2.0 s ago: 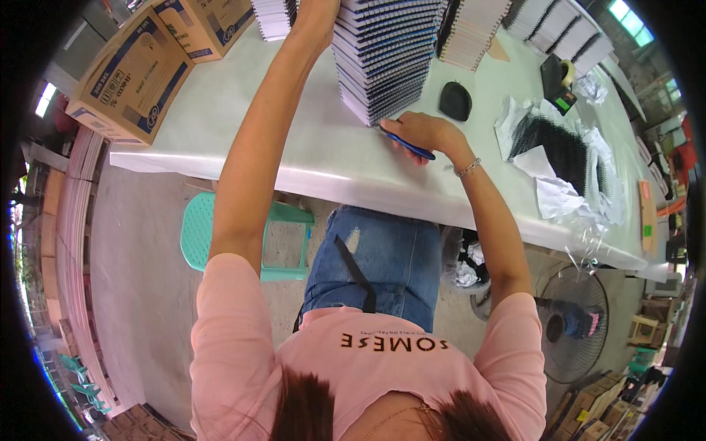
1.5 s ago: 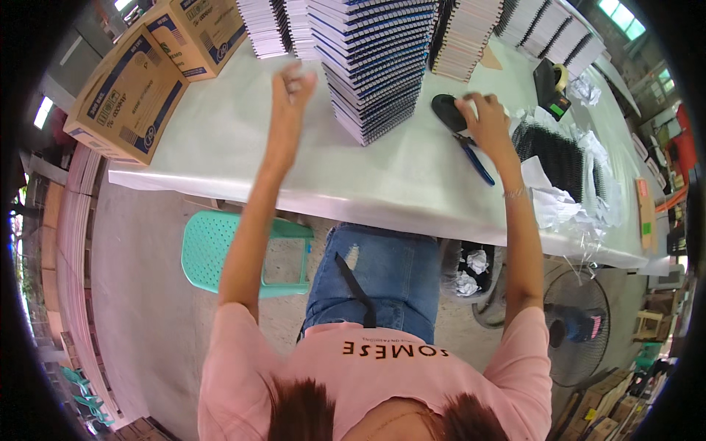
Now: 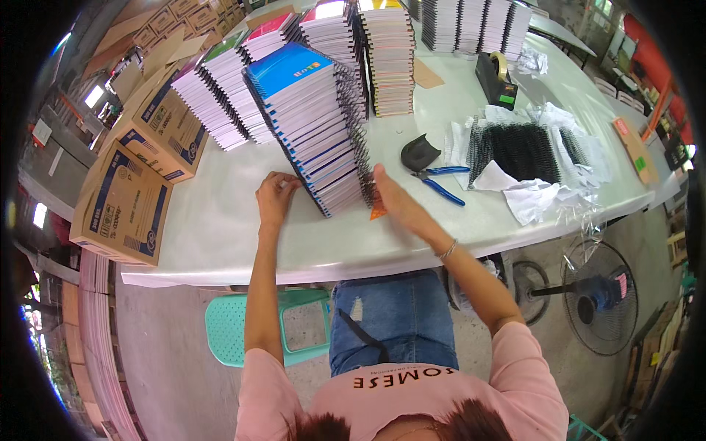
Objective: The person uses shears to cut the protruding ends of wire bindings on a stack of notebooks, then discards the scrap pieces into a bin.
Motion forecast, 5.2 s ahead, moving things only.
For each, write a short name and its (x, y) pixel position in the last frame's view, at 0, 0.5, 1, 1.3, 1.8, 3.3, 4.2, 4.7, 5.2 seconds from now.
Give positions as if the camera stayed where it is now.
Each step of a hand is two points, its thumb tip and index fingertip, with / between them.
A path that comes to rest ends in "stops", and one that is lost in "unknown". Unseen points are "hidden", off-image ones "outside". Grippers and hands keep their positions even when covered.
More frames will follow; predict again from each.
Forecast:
blue-handled wire cutters: (437, 180) (437, 180) (437, 180) (437, 180) (437, 180) (445, 149) (334, 98) (317, 98) (311, 96)
stack of blue spiral notebooks: (314, 132) (309, 129) (302, 127) stops
small orange packet: (377, 209) (351, 227) (393, 215) (392, 212) (568, 118) hidden hidden hidden hidden
left hand: (296, 183)/(293, 179) (302, 160)/(297, 144) (287, 182)/(289, 170) (273, 195)/(273, 190) (298, 225)/(283, 200) (302, 206)/(251, 181) (260, 122)/(241, 104) (260, 110)/(253, 99) (259, 109)/(254, 95)
right hand: (379, 167)/(366, 184) (337, 227)/(344, 202) (384, 219)/(386, 196) (397, 216)/(394, 202) (564, 127)/(568, 120) (461, 135)/(436, 141) (336, 116)/(335, 71) (312, 119)/(320, 73) (309, 118)/(321, 76)

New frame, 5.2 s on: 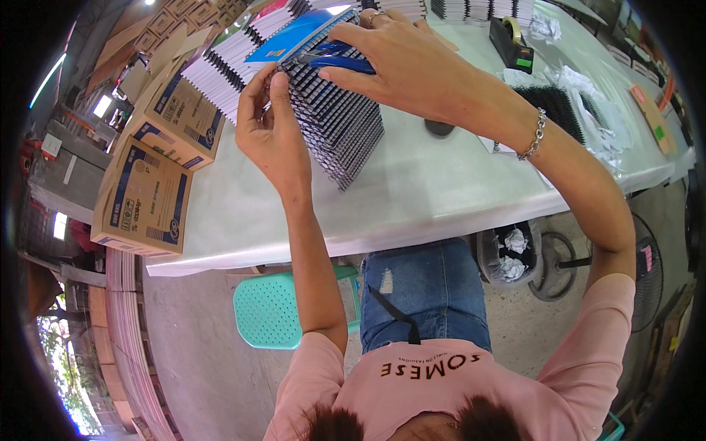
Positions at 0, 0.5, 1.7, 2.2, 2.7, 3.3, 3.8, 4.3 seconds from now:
blue-handled wire cutters: (331, 58) (325, 61) (333, 70) (342, 71) (330, 77) (341, 77) (335, 87) (349, 81)
bunch of black wire offcuts: hidden hidden (274, 96) (277, 101) (280, 105) (284, 109) stops
left hand: (278, 76)/(272, 65) (275, 77)/(271, 66) (283, 79)/(281, 76) (261, 85)/(266, 79) (287, 85)/(287, 85) (268, 95)/(273, 89) (295, 93)/(289, 93) (293, 93)/(289, 92)
right hand: (330, 80)/(338, 41) (324, 80)/(341, 48) (333, 87)/(341, 53) (339, 89)/(346, 51) (328, 92)/(339, 59) (338, 96)/(350, 60) (334, 103)/(342, 65) (346, 99)/(356, 60)

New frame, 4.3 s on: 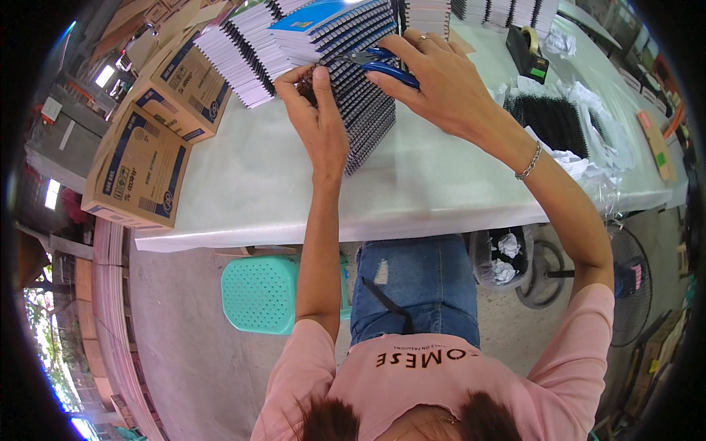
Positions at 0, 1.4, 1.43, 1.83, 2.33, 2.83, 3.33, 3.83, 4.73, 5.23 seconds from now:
blue-handled wire cutters: (377, 63) (371, 74) (373, 74) (370, 80) (385, 85) (369, 89) (375, 94) (388, 98) (382, 103) (372, 105)
bunch of black wire offcuts: (306, 88) (307, 93) (305, 94) (310, 99) (300, 104) (314, 106) (319, 112) (309, 116) (309, 122) (322, 126)
left hand: (316, 68)/(310, 68) (316, 73)/(317, 75) (312, 74)/(315, 76) (316, 76)/(316, 73) (306, 83)/(307, 80) (321, 88)/(321, 89) (332, 96)/(324, 92) (315, 96)/(317, 93) (317, 106)/(315, 101) (336, 110)/(327, 105)
right hand: (371, 81)/(384, 45) (366, 89)/(380, 66) (368, 90)/(382, 65) (368, 96)/(379, 62) (377, 101)/(389, 71) (367, 105)/(377, 80) (373, 110)/(384, 77) (378, 112)/(392, 90) (376, 120)/(387, 93) (371, 122)/(383, 90)

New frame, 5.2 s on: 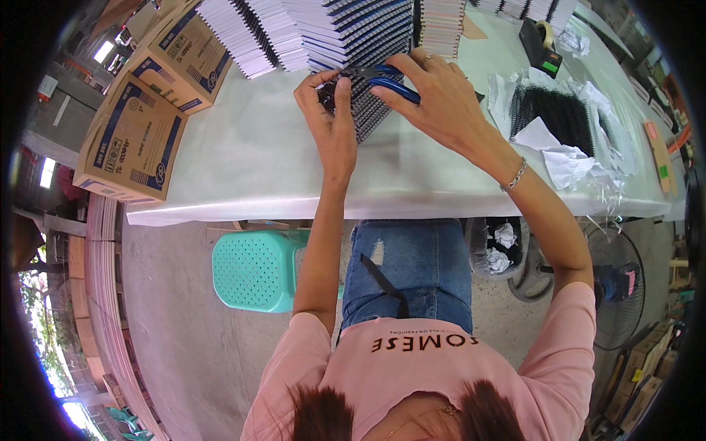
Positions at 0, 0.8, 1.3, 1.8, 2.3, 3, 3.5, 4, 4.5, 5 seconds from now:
blue-handled wire cutters: (382, 78) (384, 82) (386, 86) (391, 91) (383, 91) (386, 98) (393, 102) (384, 107) (388, 110) (392, 112)
bunch of black wire offcuts: (327, 96) (325, 96) (330, 98) (321, 101) (330, 104) (335, 109) (322, 111) (334, 113) (336, 118) (326, 120)
left hand: (343, 81)/(333, 75) (337, 80)/(331, 76) (344, 85)/(333, 80) (332, 85)/(328, 80) (345, 91)/(336, 86) (346, 97)/(337, 90) (332, 99)/(330, 92) (348, 102)/(339, 95) (347, 105)/(336, 97) (335, 108)/(331, 102)
right hand: (380, 95)/(394, 63) (380, 94)/(397, 78) (380, 103)/(392, 71) (381, 105)/(395, 82) (377, 105)/(390, 81) (381, 114)/(393, 84) (383, 116)/(397, 93) (376, 116)/(390, 96) (383, 122)/(396, 97) (383, 122)/(398, 106)

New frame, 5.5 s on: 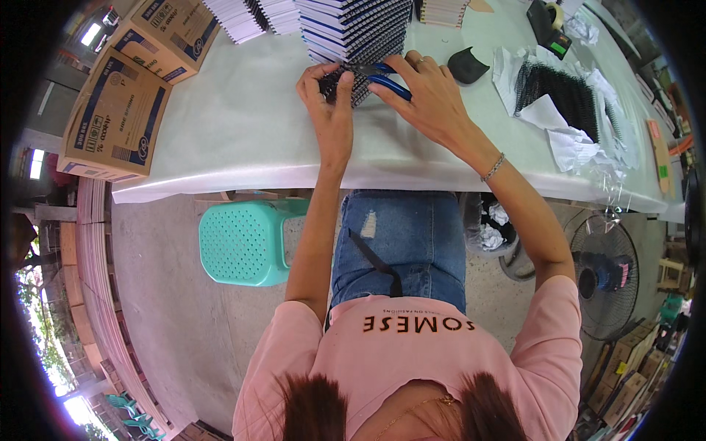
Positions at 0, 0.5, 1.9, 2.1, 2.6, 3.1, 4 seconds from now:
blue-handled wire cutters: (383, 77) (395, 83) (392, 85) (387, 86) (383, 88) stops
bunch of black wire offcuts: (329, 85) (317, 86) (320, 91) (332, 96) (332, 97) (328, 100) (325, 101)
left hand: (349, 74)/(333, 66) (328, 74)/(322, 68) (332, 79)/(326, 73) (349, 83)/(334, 76) (346, 83)/(338, 78) (337, 85)/(330, 79) (332, 86)/(331, 78)
right hand: (374, 90)/(388, 64) (381, 93)/(398, 75) (379, 96)/(396, 74) (377, 99)/(393, 73) (374, 97)/(390, 81) (377, 103)/(392, 78) (377, 105)/(390, 80)

